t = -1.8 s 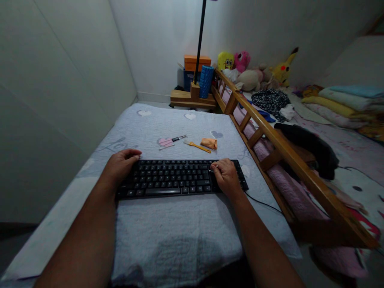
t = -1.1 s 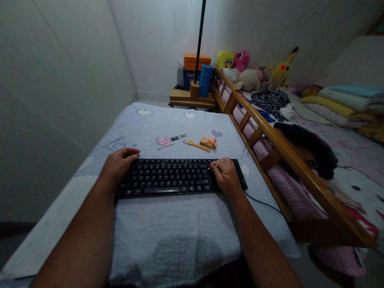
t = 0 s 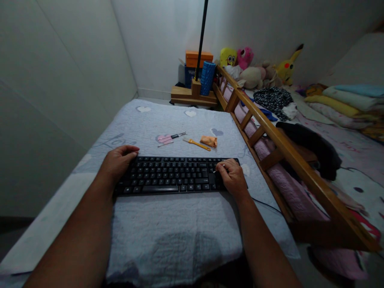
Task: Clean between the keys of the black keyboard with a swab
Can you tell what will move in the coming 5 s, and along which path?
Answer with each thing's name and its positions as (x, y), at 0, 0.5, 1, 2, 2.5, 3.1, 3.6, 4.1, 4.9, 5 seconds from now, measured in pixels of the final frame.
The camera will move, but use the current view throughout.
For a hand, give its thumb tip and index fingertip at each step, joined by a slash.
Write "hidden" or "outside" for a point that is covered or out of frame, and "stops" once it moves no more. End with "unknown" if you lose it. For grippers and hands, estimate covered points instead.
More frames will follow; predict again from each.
small white cotton swab: (218, 170) (218, 165) (215, 165) (218, 163) (216, 161) (217, 161) (217, 163) (217, 162) (222, 162) (222, 162)
right hand: (219, 165)/(216, 171) (218, 163)/(215, 167) (215, 163)/(211, 167) (217, 161)/(214, 164) (215, 159)/(211, 162) (216, 159)/(213, 162) (217, 160)/(214, 164) (217, 159)/(213, 162) (222, 159)/(218, 163) (222, 159)/(219, 164)

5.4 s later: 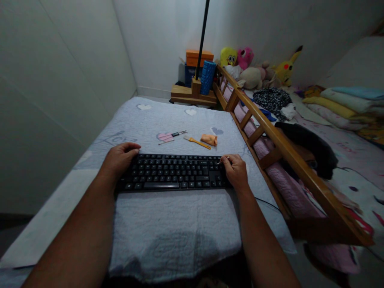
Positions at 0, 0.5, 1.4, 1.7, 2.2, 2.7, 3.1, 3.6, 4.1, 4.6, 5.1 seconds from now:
right hand: (223, 157)/(219, 162) (225, 157)/(220, 160) (227, 158)/(224, 163) (224, 158)/(221, 164) (221, 159)/(218, 164) (219, 161)/(216, 167) (220, 162)/(217, 168) (223, 161)/(221, 168) (224, 160)/(221, 164) (227, 161)/(224, 168) (229, 160)/(226, 166)

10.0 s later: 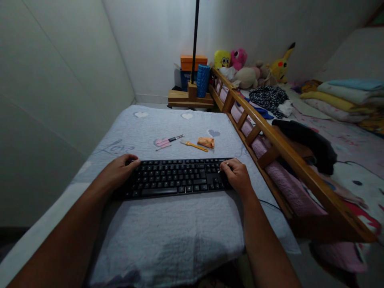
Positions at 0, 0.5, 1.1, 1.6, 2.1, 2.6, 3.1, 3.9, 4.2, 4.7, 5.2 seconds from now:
small white cotton swab: (221, 170) (219, 170) (220, 166) (219, 168) (218, 169) (219, 167) (219, 166) (219, 161) (220, 160) (223, 163) (223, 163)
left hand: (140, 160)/(139, 162) (123, 154)/(121, 150) (119, 158)/(115, 153) (110, 160)/(104, 154) (107, 157)/(102, 155) (106, 157)/(104, 155) (116, 157)/(112, 153) (131, 160)/(133, 158) stops
right hand: (222, 164)/(220, 170) (220, 164)/(218, 170) (221, 164)/(218, 168) (220, 164)/(218, 168) (221, 164)/(217, 168) (220, 164)/(217, 168) (219, 163)/(216, 166) (219, 159)/(215, 162) (220, 159)/(217, 161) (223, 160)/(220, 164) (224, 160)/(221, 165)

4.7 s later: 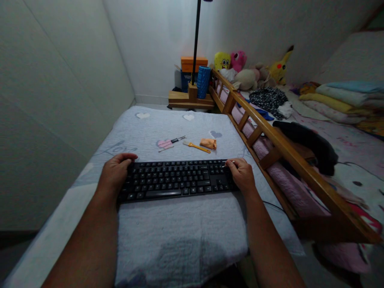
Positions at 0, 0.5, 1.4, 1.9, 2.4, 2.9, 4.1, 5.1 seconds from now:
small white cotton swab: (227, 164) (228, 164) (227, 170) (222, 171) (219, 171) (218, 172) (213, 170) (216, 168)
right hand: (228, 161)/(225, 165) (228, 162)/(225, 166) (228, 164)/(226, 170) (225, 165)/(222, 171) (222, 167)/(219, 173) (220, 167)/(217, 173) (216, 168)/(212, 172) (218, 165)/(214, 169)

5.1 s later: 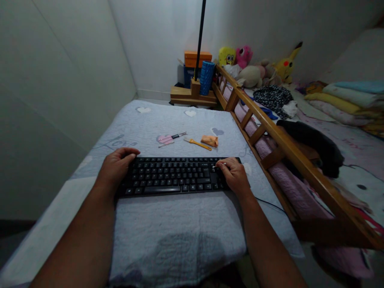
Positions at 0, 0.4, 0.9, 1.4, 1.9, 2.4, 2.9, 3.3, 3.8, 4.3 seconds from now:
small white cotton swab: (217, 166) (215, 166) (218, 168) (218, 169) (218, 166) (224, 165) (223, 169) (223, 166) (227, 165) (228, 168)
right hand: (219, 163)/(215, 167) (217, 163)/(213, 167) (221, 164)/(217, 169) (220, 164)/(218, 170) (221, 163)/(217, 167) (225, 162)/(222, 166) (226, 163)/(223, 170) (225, 162)/(222, 166) (230, 161)/(226, 165) (230, 161)/(228, 168)

